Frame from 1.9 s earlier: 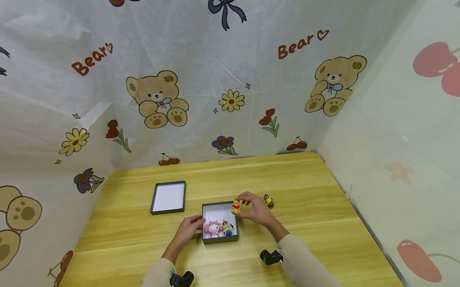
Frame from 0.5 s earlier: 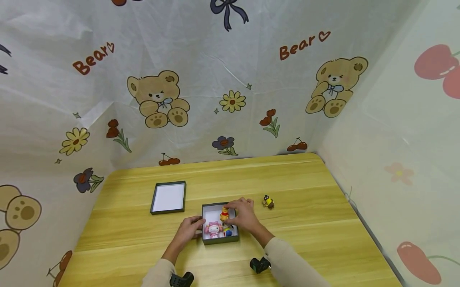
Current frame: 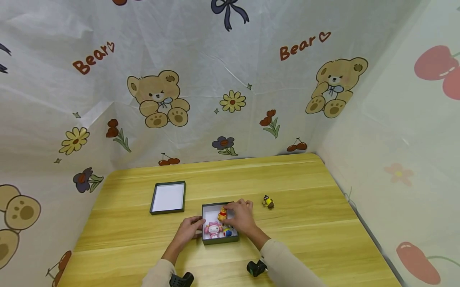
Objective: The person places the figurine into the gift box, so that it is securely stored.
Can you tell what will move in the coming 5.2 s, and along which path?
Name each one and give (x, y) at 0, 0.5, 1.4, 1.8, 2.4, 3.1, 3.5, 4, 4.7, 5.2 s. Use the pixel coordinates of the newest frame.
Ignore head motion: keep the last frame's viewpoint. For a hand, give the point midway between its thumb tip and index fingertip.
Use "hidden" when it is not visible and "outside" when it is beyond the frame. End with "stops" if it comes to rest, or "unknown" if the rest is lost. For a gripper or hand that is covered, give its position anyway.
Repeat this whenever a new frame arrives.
right hand: (224, 216) (224, 218) (225, 220) (226, 219) (238, 204) (264, 198) (268, 201) stops

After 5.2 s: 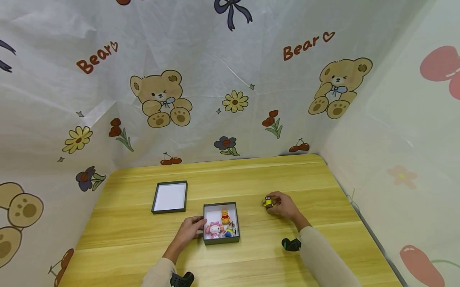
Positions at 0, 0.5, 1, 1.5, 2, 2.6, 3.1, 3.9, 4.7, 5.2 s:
yellow and black figurine: (269, 203) (261, 201) (251, 202) (240, 204) (232, 208) (224, 211) (221, 214) (215, 214) stops
right hand: (271, 205) (263, 203) (252, 204) (242, 206) (233, 211) (225, 215) (222, 217) (216, 216) stops

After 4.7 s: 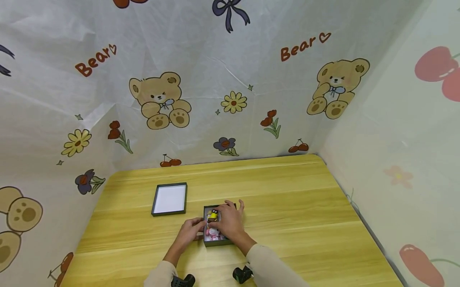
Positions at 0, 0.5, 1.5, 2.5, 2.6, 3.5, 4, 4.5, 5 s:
left hand: (208, 221) (207, 221) (208, 220) (207, 222) (208, 222) (208, 221) (203, 221) (177, 204) (155, 194)
right hand: (214, 218) (214, 217) (213, 217) (213, 218) (213, 218) (215, 215) (212, 204) (199, 197) (187, 188)

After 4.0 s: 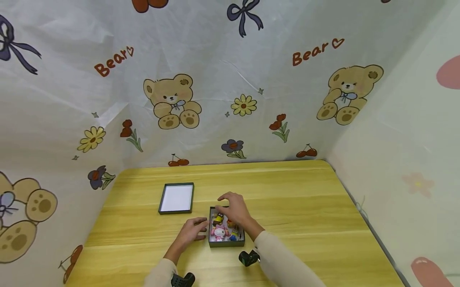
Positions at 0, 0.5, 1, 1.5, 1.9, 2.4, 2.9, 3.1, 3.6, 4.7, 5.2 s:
green box lid with white interior: (177, 198) (177, 198) (177, 198) (177, 198) (177, 198) (176, 198) (179, 196) (181, 193) (191, 183) (213, 181) (220, 183)
left hand: (209, 221) (185, 204) (163, 192) (158, 193) (160, 194) (162, 195) (166, 192) (167, 189) (176, 180) (200, 177) (206, 180)
right hand: (219, 204) (206, 197) (195, 188) (195, 183) (195, 185) (194, 186) (196, 184) (198, 181) (208, 174) (231, 173) (239, 175)

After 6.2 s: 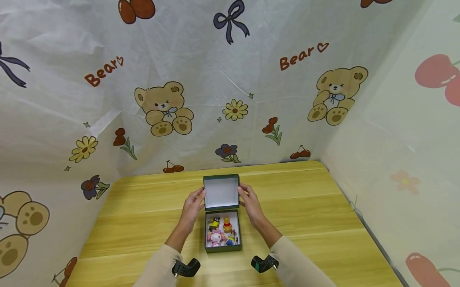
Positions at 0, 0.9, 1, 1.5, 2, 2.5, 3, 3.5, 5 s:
green box lid with white interior: (221, 192) (224, 196) (224, 196) (224, 196) (223, 203) (223, 209) (223, 214) (223, 219) (222, 225)
left hand: (206, 191) (208, 193) (209, 194) (209, 194) (210, 202) (212, 213) (212, 222) (212, 230) (214, 241)
right hand: (242, 186) (243, 192) (244, 192) (243, 194) (242, 201) (242, 214) (242, 223) (241, 231) (237, 239)

